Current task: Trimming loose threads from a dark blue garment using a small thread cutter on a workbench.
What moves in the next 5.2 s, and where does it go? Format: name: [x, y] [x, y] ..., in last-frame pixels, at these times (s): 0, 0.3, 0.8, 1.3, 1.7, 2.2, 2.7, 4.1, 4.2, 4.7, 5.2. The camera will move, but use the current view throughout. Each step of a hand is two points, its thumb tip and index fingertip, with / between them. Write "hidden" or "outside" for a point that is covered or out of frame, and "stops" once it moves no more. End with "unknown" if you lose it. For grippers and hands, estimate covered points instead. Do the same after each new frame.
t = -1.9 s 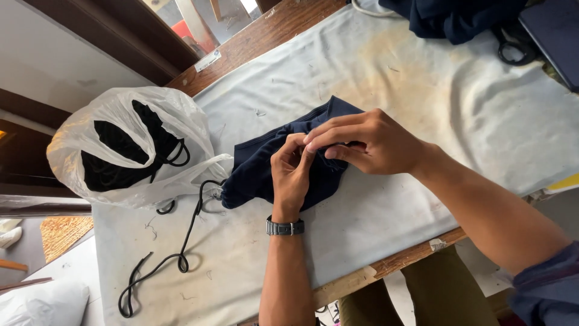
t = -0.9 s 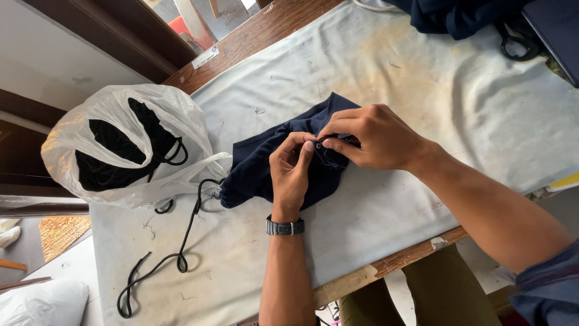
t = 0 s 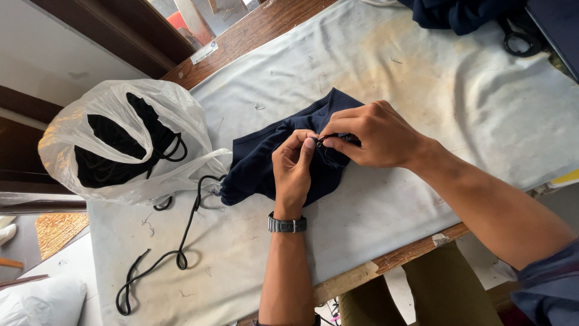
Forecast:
dark blue garment: [283, 150] [283, 151] [284, 150] [285, 150] [286, 150] [287, 150] [287, 150] [286, 151] [286, 150] [286, 151] [296, 152]
right hand: [325, 138]/[327, 139] [325, 136]/[327, 138] [323, 136]/[326, 138] [323, 139]/[326, 139] [323, 137]/[328, 141] [322, 137]/[332, 143] [321, 134]/[330, 141] [323, 135]/[329, 142] [323, 134]/[329, 142] [329, 131]/[327, 141] [358, 80]/[352, 75]

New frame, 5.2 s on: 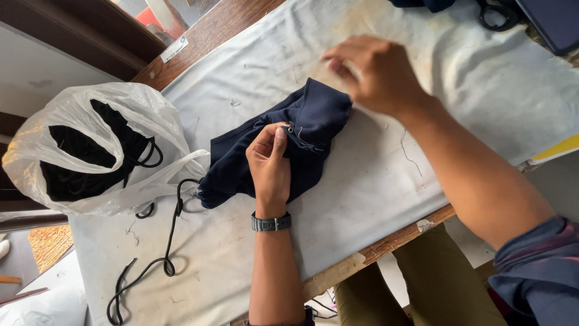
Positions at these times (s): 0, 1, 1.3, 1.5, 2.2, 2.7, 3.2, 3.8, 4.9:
small black thread cutter: hidden [325, 134] [337, 114] [363, 80] [312, 117] [309, 124] [308, 127] [314, 116] [310, 125]
left hand: [281, 128]/[291, 128] [284, 125]/[293, 128] [282, 125]/[290, 128] [282, 127]/[290, 127] [254, 126]/[266, 127] [256, 125]/[266, 126] stops
right hand: [329, 66]/[323, 62] [300, 135]/[307, 139] [302, 111]/[311, 118] [327, 76]/[331, 83] [301, 130]/[283, 111] [300, 132]/[283, 116] [299, 134]/[289, 125] [304, 124]/[292, 112] [302, 132]/[290, 123]

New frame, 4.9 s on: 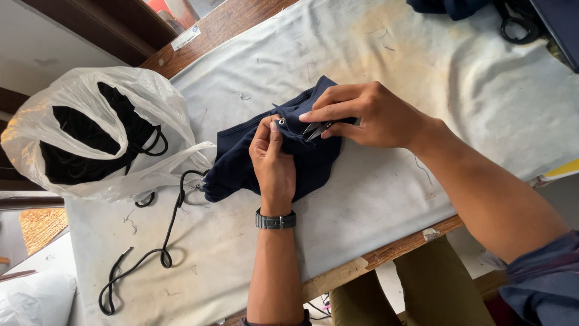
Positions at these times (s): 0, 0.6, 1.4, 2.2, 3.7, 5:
small black thread cutter: [326, 126] [334, 112] [330, 118] [329, 119] [328, 123] [319, 134]
right hand: [317, 133]/[305, 123] [320, 121]/[311, 109] [321, 123]/[309, 113] [326, 121]/[309, 107] [323, 121]/[307, 113] [322, 124]/[308, 128]

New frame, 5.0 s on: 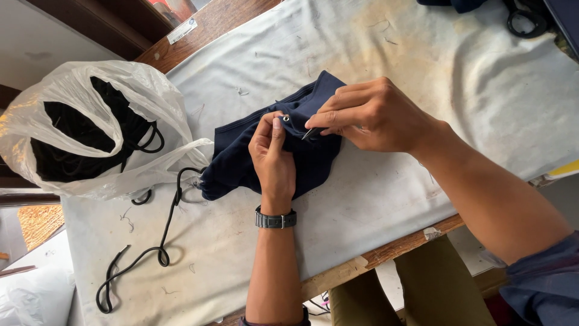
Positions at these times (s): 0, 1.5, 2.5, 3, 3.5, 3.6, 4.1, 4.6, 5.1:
small black thread cutter: [318, 130] [323, 106] [326, 110] [329, 109] [337, 95] [331, 102] [323, 110] [343, 78] [326, 115]
left hand: [277, 119]/[287, 121] [283, 114]/[297, 119] [281, 116]/[295, 117] [294, 116]/[304, 118] [284, 118]/[293, 118] [276, 116]/[289, 117] [276, 115]/[290, 116] [286, 117]/[296, 122] [285, 116]/[296, 120]
right hand: [321, 121]/[307, 124] [312, 112]/[314, 106] [319, 103]/[336, 124] [320, 99]/[330, 124] [327, 101]/[324, 99] [319, 109]/[323, 103] [313, 120]/[316, 111] [330, 91]/[326, 80] [317, 127]/[317, 106]

